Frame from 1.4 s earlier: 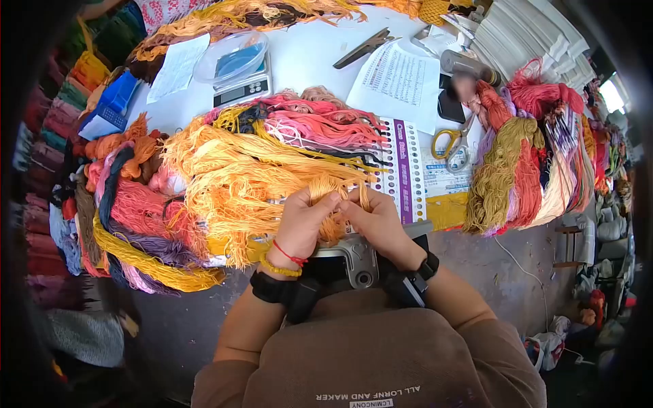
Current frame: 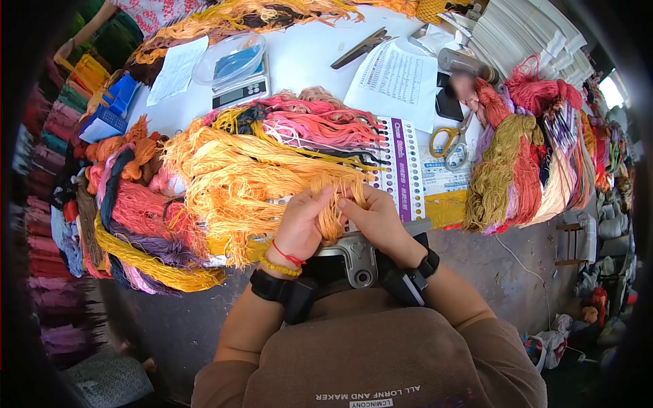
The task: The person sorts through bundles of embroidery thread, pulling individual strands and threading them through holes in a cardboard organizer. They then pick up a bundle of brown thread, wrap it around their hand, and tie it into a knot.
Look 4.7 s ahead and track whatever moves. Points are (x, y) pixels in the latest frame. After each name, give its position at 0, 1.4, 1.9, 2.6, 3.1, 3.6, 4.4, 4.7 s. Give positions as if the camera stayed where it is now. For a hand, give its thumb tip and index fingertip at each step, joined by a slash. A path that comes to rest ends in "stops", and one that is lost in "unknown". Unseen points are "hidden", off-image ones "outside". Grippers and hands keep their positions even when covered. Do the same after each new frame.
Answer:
left hand: (321, 183)/(342, 183) (319, 187)/(334, 186) (324, 188)/(338, 199) (327, 190)/(341, 201) (329, 191)/(341, 200) (332, 191)/(342, 199) stops
right hand: (340, 202)/(337, 198) (343, 202)/(341, 196) (361, 197)/(352, 199) (353, 201)/(340, 204) (352, 202)/(344, 205) (354, 198)/(349, 205) (355, 199)/(355, 208) (355, 199)/(354, 207)

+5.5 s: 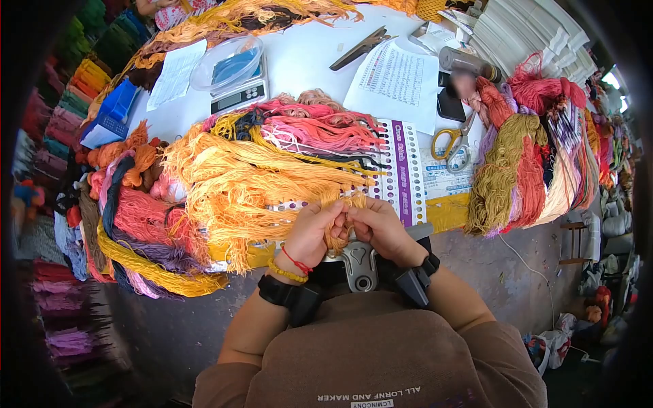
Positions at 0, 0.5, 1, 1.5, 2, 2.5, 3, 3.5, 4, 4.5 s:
right hand: (351, 207)/(346, 216) (351, 209)/(348, 220) (348, 209)/(344, 220) (349, 208)/(343, 221) (351, 207)/(344, 214) (344, 224)/(342, 219) (357, 207)/(351, 205) (363, 202)/(356, 206) (368, 205)/(358, 208) (370, 209)/(359, 210)

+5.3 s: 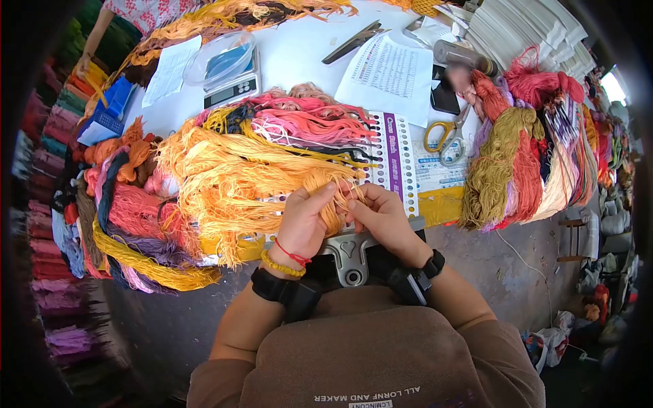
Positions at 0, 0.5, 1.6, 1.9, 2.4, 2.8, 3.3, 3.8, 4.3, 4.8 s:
left hand: (330, 184)/(344, 183) (335, 189)/(340, 178) (332, 185)/(345, 184) (332, 186)/(345, 185) (319, 184)/(336, 189) (309, 174)/(341, 176) (317, 177)/(349, 179) (332, 191)/(341, 185) (336, 196)/(341, 188) (334, 197)/(339, 190)
right hand: (349, 202)/(346, 201) (354, 193)/(347, 202) (351, 196)/(343, 197) (349, 199)/(344, 197) (361, 193)/(352, 195) (355, 190)/(342, 184) (339, 198)/(336, 198) (344, 197)/(338, 197) (345, 200)/(339, 199) (346, 198)/(340, 203)

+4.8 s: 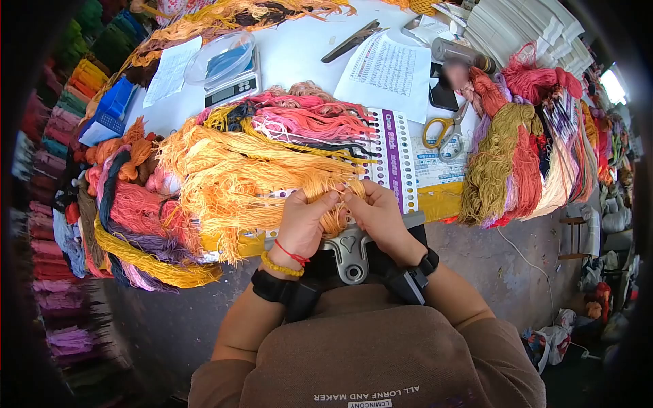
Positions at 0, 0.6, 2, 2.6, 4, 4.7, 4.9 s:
left hand: (333, 191)/(339, 184) (333, 194)/(339, 185) (316, 185)/(330, 187) (323, 184)/(343, 184) (329, 192)/(342, 189) stops
right hand: (345, 192)/(340, 197) (342, 198)/(338, 199) (359, 186)/(345, 177) (348, 190)/(339, 184) (342, 195)/(338, 197) stops

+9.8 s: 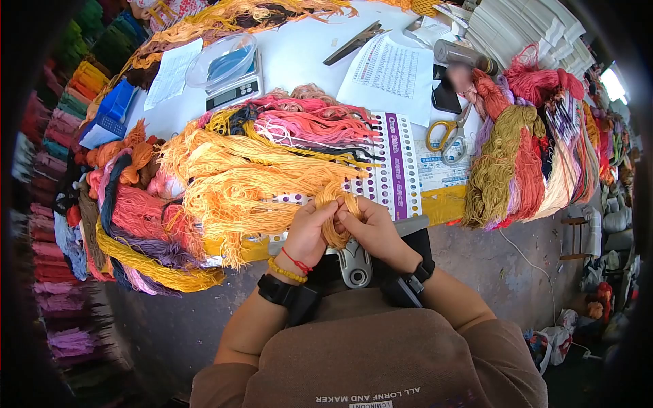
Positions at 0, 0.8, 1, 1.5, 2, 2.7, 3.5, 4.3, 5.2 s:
right hand: (341, 213)/(338, 212) (342, 215)/(339, 215) (341, 217)/(340, 215) (349, 204)/(344, 208) (356, 199)/(348, 205) (349, 205)/(345, 207) (361, 197)/(354, 203) (358, 201)/(352, 207) (352, 206)/(345, 206)

